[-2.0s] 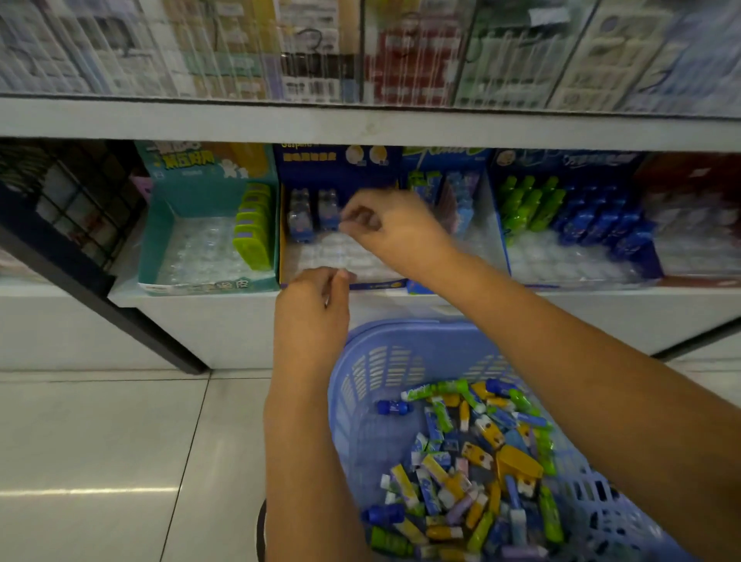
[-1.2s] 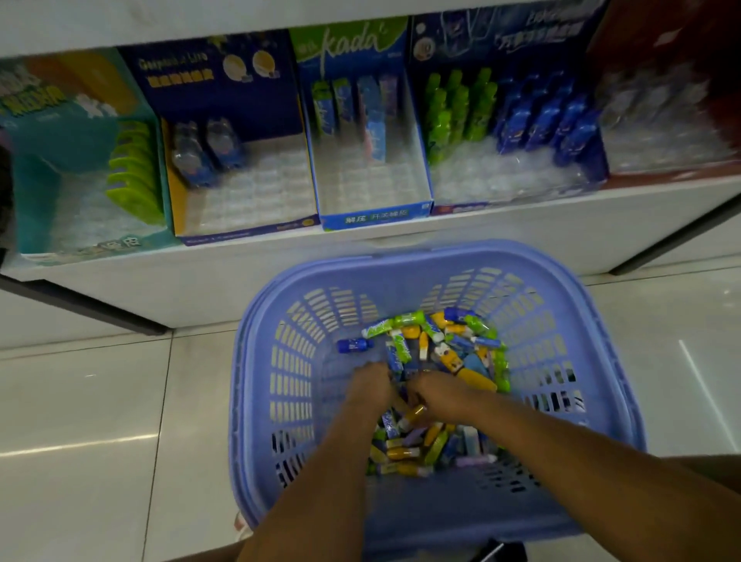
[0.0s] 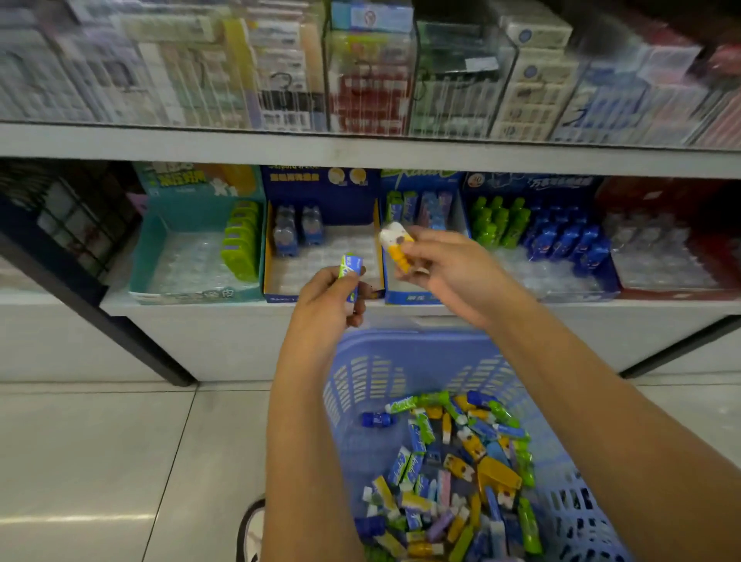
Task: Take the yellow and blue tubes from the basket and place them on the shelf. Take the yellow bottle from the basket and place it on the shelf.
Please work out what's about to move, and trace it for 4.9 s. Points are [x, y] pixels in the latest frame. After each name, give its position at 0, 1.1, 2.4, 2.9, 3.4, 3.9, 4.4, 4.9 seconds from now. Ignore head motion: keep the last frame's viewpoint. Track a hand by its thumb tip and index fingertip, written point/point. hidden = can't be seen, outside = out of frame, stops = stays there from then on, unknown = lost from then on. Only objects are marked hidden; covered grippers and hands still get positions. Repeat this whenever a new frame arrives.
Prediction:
yellow bottle-shaped eraser with white cap: [397, 247] [339, 222] stops
blue and green tube eraser: [351, 276] [325, 291] [409, 210] stops
left hand: [353, 273]/[366, 275] [313, 289]/[327, 287] [449, 302]/[428, 267] [448, 304]/[429, 268] [449, 304]/[457, 318] [435, 463]/[435, 460] [431, 431]/[422, 446] [443, 390]/[439, 400]
right hand: [398, 241]/[384, 233] [345, 206]/[349, 200] [414, 188]/[418, 189] unknown

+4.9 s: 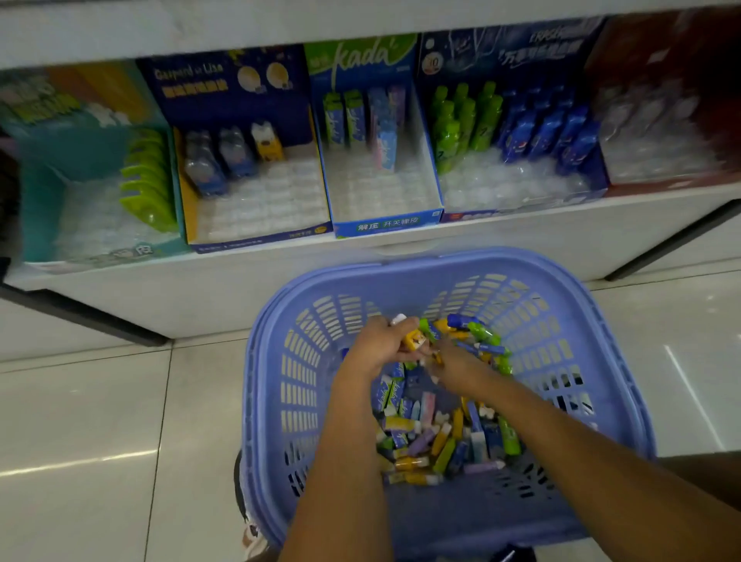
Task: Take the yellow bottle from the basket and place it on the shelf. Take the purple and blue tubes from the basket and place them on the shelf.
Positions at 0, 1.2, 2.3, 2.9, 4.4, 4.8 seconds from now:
yellow bottle-shaped eraser with white cap: [435, 358] [292, 137] hidden hidden [296, 138] [296, 138]
yellow bottle-shaped eraser with white cap: [411, 335] [255, 242] [268, 143] [267, 154] stops
purple and yellow tube eraser: hidden hidden hidden hidden [434, 310] [432, 112]
purple and yellow tube eraser: hidden hidden hidden hidden [405, 315] [386, 219]
left hand: [417, 321]/[415, 330] [227, 201]/[255, 230] [294, 223]/[291, 211] [287, 218]/[294, 209] [413, 327]/[396, 334] [394, 219]/[373, 229]
right hand: [427, 361]/[430, 349] [297, 122]/[287, 120] [269, 135]/[264, 112] [264, 138]/[254, 122] [440, 312]/[425, 288] [444, 97]/[442, 81]

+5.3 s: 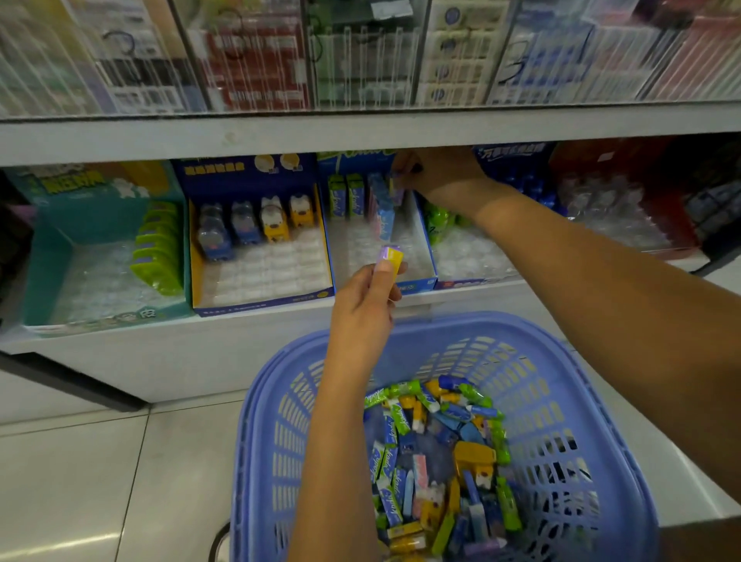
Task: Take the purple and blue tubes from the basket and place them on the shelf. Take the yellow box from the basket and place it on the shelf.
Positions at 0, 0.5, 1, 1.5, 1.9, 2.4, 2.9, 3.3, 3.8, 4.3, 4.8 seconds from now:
purple and yellow tube eraser: [391, 261] [380, 259] [383, 255] [400, 202] stops
yellow rounded box: hidden hidden hidden hidden hidden hidden hidden hidden hidden [430, 368] [355, 302]
yellow rounded box: [475, 454] [475, 454] [475, 454] [475, 454] [475, 454] [475, 454] [430, 441] [401, 448] [397, 387] [382, 347] [295, 277]
left hand: [382, 262]/[406, 269] [386, 261]/[383, 246] [394, 253]/[381, 234] [406, 290]/[394, 259] [412, 284]/[401, 256] [425, 446]/[424, 459] [433, 449]/[425, 479] [405, 434]/[394, 441] [416, 398]/[408, 404] [417, 366]/[412, 365] [332, 259]/[336, 286]
right hand: [399, 176]/[396, 173] [400, 183]/[395, 173] [395, 246]/[395, 232] [405, 194]/[403, 185] [408, 184]/[402, 175] [462, 429]/[449, 395] [432, 447]/[449, 454] [472, 494]/[447, 482] [465, 479]/[456, 479] [442, 369]/[433, 363] [341, 304]/[333, 272]

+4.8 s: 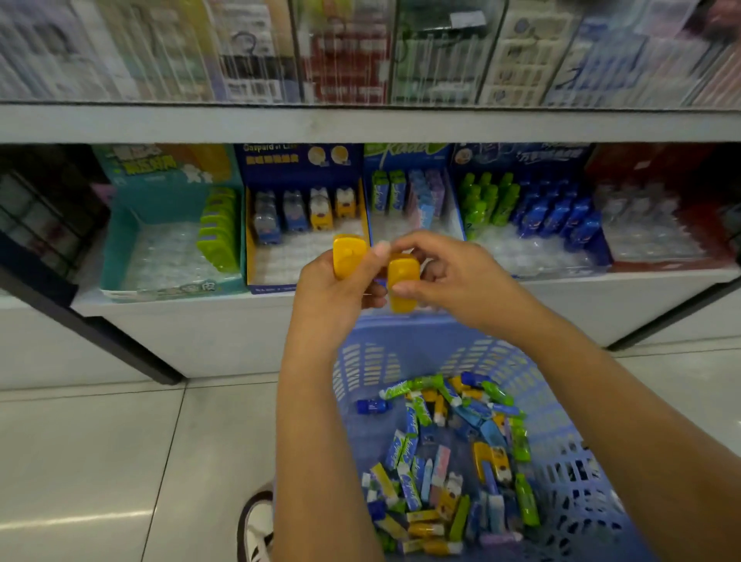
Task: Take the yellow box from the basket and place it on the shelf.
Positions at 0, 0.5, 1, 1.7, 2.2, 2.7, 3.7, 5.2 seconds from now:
yellow rounded box: [403, 284] [291, 201] [168, 195] [170, 210] [179, 212] [170, 207] stops
yellow rounded box: [350, 257] [244, 276] [141, 277] [142, 280] [145, 280] [135, 252] [169, 224] [164, 224]
left hand: [384, 244]/[385, 268] [227, 257]/[250, 262] [148, 267]/[159, 261] [150, 265]/[156, 260] [150, 268]/[152, 258] [143, 258]/[126, 248] [172, 289]/[159, 272] [188, 286]/[157, 271]
right hand: [389, 285]/[385, 254] [293, 200]/[300, 174] [165, 195]/[165, 176] [174, 183]/[178, 194] [181, 202]/[195, 195] [130, 242]/[113, 223] [167, 205]/[176, 206] [178, 209]/[182, 226]

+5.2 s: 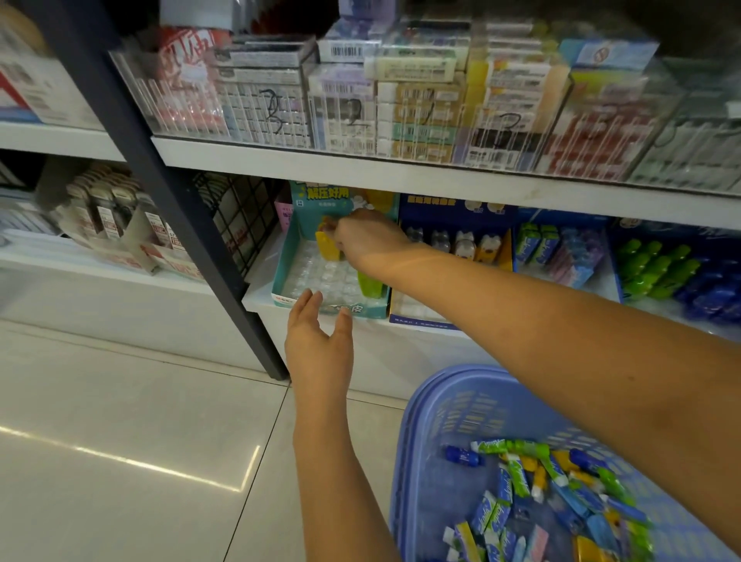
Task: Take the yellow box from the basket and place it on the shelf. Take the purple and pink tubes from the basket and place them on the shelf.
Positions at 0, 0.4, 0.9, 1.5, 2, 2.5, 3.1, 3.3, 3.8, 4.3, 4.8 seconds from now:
pink and blue tube eraser: [536, 543] [536, 543] [536, 543] [551, 507] [640, 362] [621, 297] [582, 282] [583, 281] [580, 289] [586, 286] [586, 286]
purple and yellow tube eraser: hidden outside outside [490, 547] [603, 388] [623, 342] [589, 339] [578, 338] [564, 341] [607, 318] [627, 268]
left hand: [343, 305]/[317, 286] [397, 304]/[411, 323] [491, 551]/[487, 554] [484, 540]/[478, 535] [578, 392]/[568, 402] [577, 315]/[581, 343] [543, 305]/[572, 333] [537, 307]/[571, 330] [540, 319]/[566, 326] [584, 322]/[583, 311] [573, 366]/[576, 313]
right hand: [343, 234]/[345, 250] [430, 298]/[451, 317] [569, 539]/[547, 528] [547, 511]/[537, 502] [651, 362]/[649, 339] [604, 272]/[643, 289] [582, 276]/[591, 262] [586, 274]/[594, 261] [598, 275]/[588, 270] [613, 313]/[602, 310] [626, 264]/[620, 254]

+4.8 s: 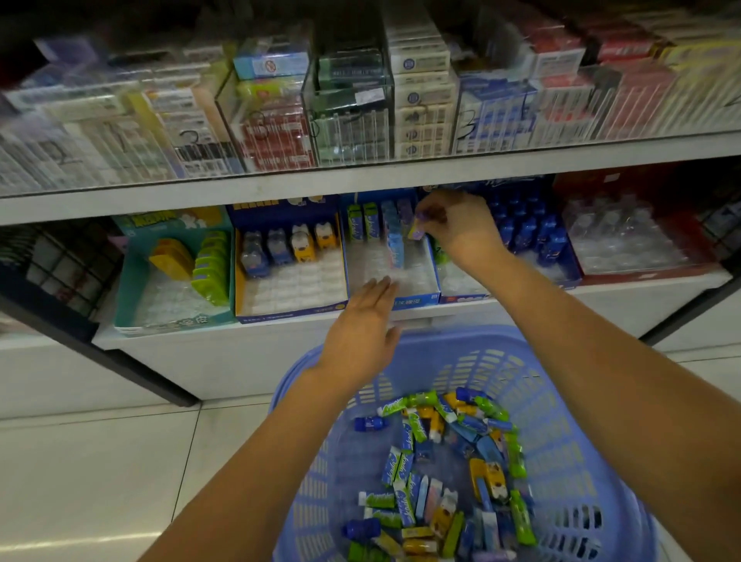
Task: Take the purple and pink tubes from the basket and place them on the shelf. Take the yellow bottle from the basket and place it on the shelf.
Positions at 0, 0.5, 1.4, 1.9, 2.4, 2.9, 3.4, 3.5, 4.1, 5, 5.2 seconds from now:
yellow bottle-shaped eraser with white cap: [497, 481] [497, 481] hidden hidden hidden [497, 487] [384, 292] [354, 259] [323, 242] stops
yellow bottle-shaped eraser with white cap: [445, 510] [445, 510] [445, 510] [439, 489] [433, 470] [428, 435] [346, 332] [315, 308] [283, 289] [321, 253] [321, 254]
left hand: [398, 319]/[394, 274] [397, 321]/[394, 272] [403, 519]/[416, 504] [425, 517]/[413, 511] [432, 475]/[420, 488] [430, 434]/[430, 440] [347, 321]/[358, 327] [322, 300]/[327, 309] [294, 293]/[294, 287] [328, 310]/[318, 284] [328, 309]/[320, 284]
right hand: [423, 223]/[420, 216] [410, 226]/[405, 222] [462, 486]/[457, 469] [440, 504]/[445, 487] [482, 461]/[470, 463] [505, 486]/[509, 484] [382, 294]/[371, 276] [351, 260]/[341, 240] [326, 235]/[327, 228] [323, 247]/[325, 234] [323, 245]/[324, 235]

